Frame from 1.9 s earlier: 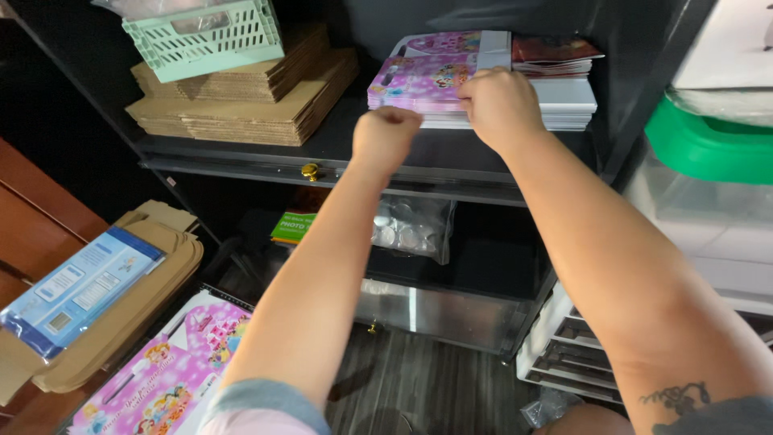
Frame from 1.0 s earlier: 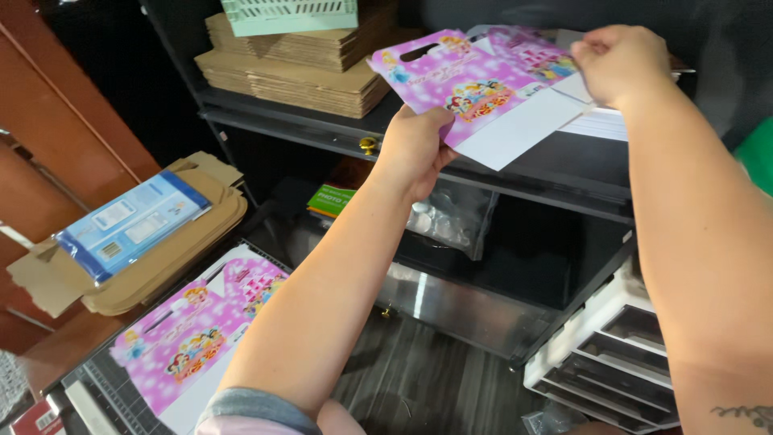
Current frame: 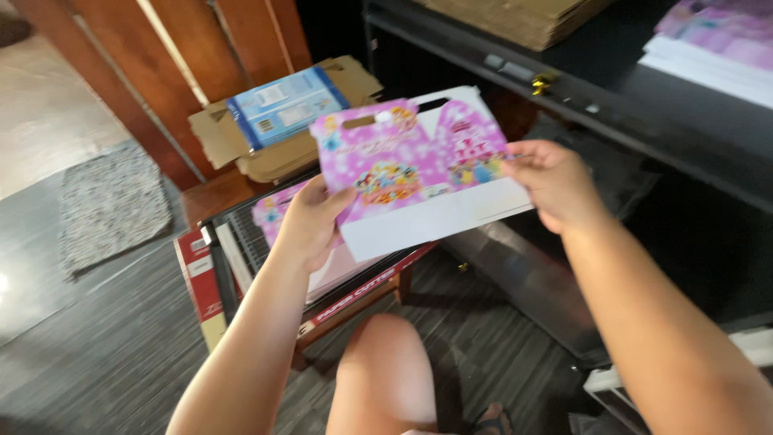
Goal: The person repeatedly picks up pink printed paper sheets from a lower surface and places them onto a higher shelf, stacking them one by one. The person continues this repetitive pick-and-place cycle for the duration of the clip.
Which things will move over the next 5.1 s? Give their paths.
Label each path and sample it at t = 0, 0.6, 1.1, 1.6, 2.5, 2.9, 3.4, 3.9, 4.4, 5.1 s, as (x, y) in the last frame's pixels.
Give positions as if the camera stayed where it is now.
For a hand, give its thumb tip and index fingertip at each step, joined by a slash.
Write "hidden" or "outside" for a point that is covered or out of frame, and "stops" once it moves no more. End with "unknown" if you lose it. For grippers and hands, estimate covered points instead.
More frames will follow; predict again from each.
pink princess-print box sheet: (423, 173) (330, 222) (330, 223) (333, 221) (418, 217) stops
pink princess-print box sheet: (731, 27) (731, 27) (731, 27) (731, 27) (731, 27) outside outside (760, 51) (723, 63) (436, 152)
left hand: (359, 191)/(354, 174) (287, 245)/(259, 234) (290, 253)/(257, 241) (294, 255)/(265, 250) (355, 169)/(344, 157) (631, 82)/(629, 86) (753, 72)/(730, 87) (711, 89)/(714, 69) (627, 91)/(639, 84) (376, 173)/(376, 162)
right hand: (499, 166)/(506, 149) (397, 201)/(399, 190) (396, 208)/(402, 195) (398, 211)/(404, 195) (582, 127)/(571, 125) outside outside outside outside (517, 141)/(519, 114)

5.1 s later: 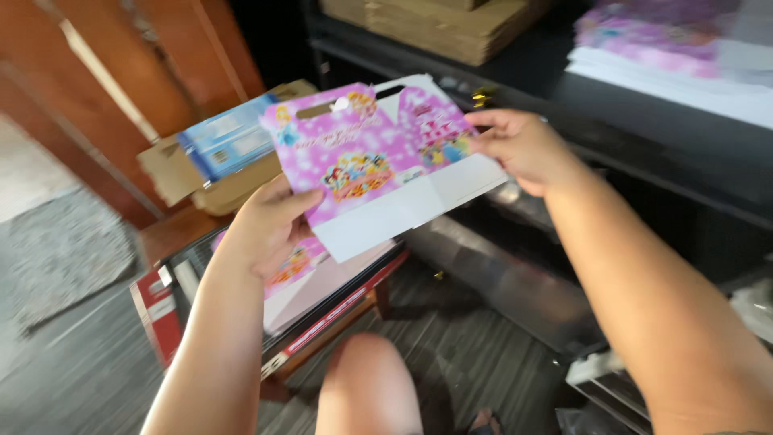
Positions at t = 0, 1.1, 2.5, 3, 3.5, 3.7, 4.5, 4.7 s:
pink princess-print box sheet: (386, 163) (300, 247) (302, 244) (306, 246) (289, 246) stops
pink princess-print box sheet: (670, 30) (670, 30) (670, 30) (670, 30) (670, 30) (670, 30) (710, 23) (679, 35)
left hand: (328, 189)/(329, 178) (257, 281)/(219, 270) (312, 315)/(251, 287) (311, 317)/(255, 285) (401, 208)/(374, 174) (503, 148)/(483, 119) (657, 31)/(646, 60) (627, 69)/(634, 64)
right hand: (467, 146)/(466, 121) (359, 228)/(365, 205) (364, 278)/(366, 218) (365, 279)/(373, 216) (548, 125)/(533, 120) (707, 73)/(701, 55) (717, 72)/(719, 70) (689, 69)/(691, 67)

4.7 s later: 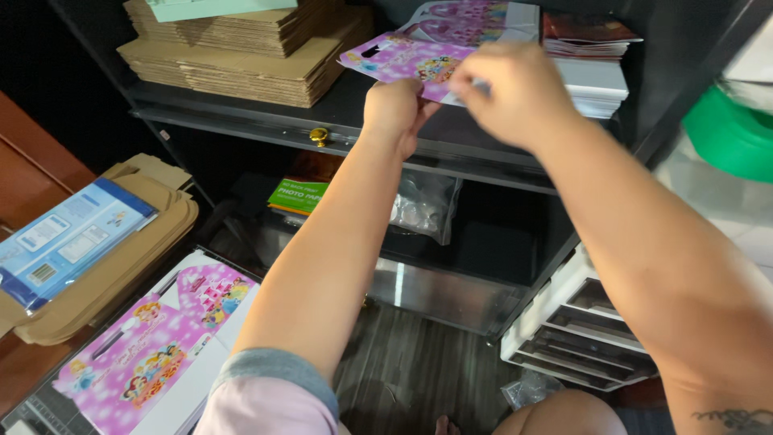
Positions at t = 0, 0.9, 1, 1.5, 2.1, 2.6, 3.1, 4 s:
pink princess-print box sheet: (432, 60) (373, 97) (326, 120) (102, 305) (126, 364) (126, 366) (132, 365) (137, 368)
left hand: (418, 91)/(423, 85) (321, 138)/(325, 123) (289, 158)/(290, 141) (57, 345)/(53, 346) (92, 412)/(50, 417) (106, 416)/(64, 424) (112, 415)/(73, 429) (96, 398)/(33, 410)
right hand: (459, 83)/(461, 81) (468, 41)/(462, 45) (438, 54)/(437, 59) (243, 223)/(233, 207) (230, 287)/(229, 272) (234, 293)/(235, 275) (241, 296)/(238, 275) (256, 272)/(251, 252)

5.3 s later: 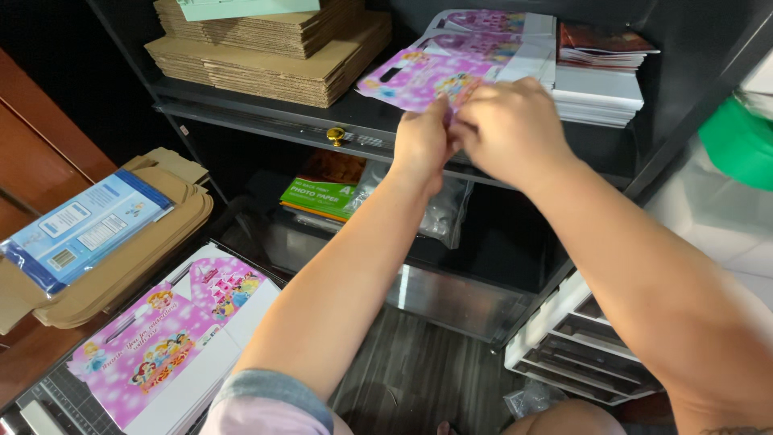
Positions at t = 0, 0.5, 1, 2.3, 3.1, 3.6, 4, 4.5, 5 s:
pink princess-print box sheet: (453, 75) (441, 97) (370, 131) (115, 358) (104, 363) (147, 349) stops
pink princess-print box sheet: (489, 27) (489, 27) (489, 27) (489, 27) (489, 27) (489, 27) (489, 27) (478, 47) (452, 90)
left hand: (443, 98)/(447, 112) (399, 141)/(400, 119) (298, 165)/(296, 143) (102, 410)/(76, 411) (126, 410)/(104, 411) (105, 405)/(110, 397) (198, 230)/(208, 226) (413, 158)/(410, 161) (429, 135)/(420, 123)
right hand: (461, 128)/(460, 125) (516, 54)/(525, 47) (457, 99)/(457, 88) (246, 280)/(244, 270) (248, 281)/(244, 273) (275, 257)/(263, 252) (472, 77)/(464, 67) (503, 89)/(503, 78) (448, 140)/(456, 137)

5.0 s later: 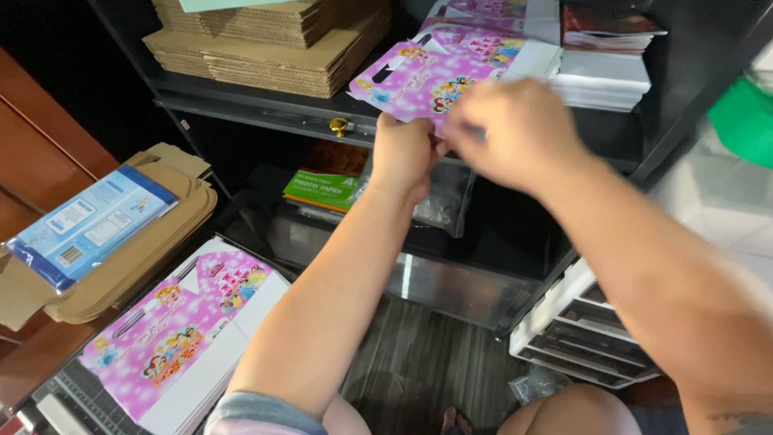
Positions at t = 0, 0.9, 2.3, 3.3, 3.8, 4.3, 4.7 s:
pink princess-print box sheet: (453, 73) (315, 140) (165, 338) (170, 335) (170, 337) (180, 332) (191, 326)
left hand: (430, 120)/(421, 109) (263, 168)/(260, 137) (115, 395)/(91, 401) (129, 394)/(102, 398) (131, 394)/(117, 383) (134, 393)/(121, 381) (142, 389)/(126, 378)
right hand: (449, 125)/(458, 121) (434, 78)/(433, 72) (250, 275)/(252, 263) (261, 282)/(257, 263) (263, 282)/(259, 262) (266, 282)/(261, 259) (377, 122)/(369, 115)

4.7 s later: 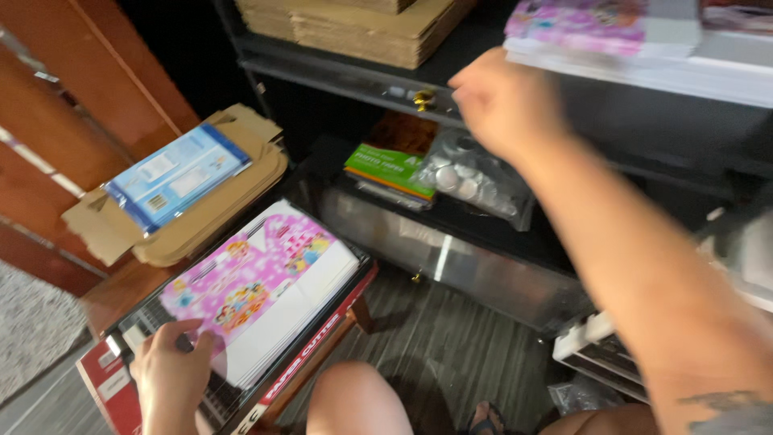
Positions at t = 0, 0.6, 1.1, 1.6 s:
pink princess-print box sheet: (598, 22) (594, 7) (582, 37) (560, 60)
left hand: (212, 336)/(197, 323) (445, 165)/(437, 152) (549, 67)/(536, 88) (501, 101)/(504, 79)
right hand: (462, 97)/(454, 90) (622, 50)/(620, 39) (583, 94)/(593, 101) (649, 20)/(661, 5)

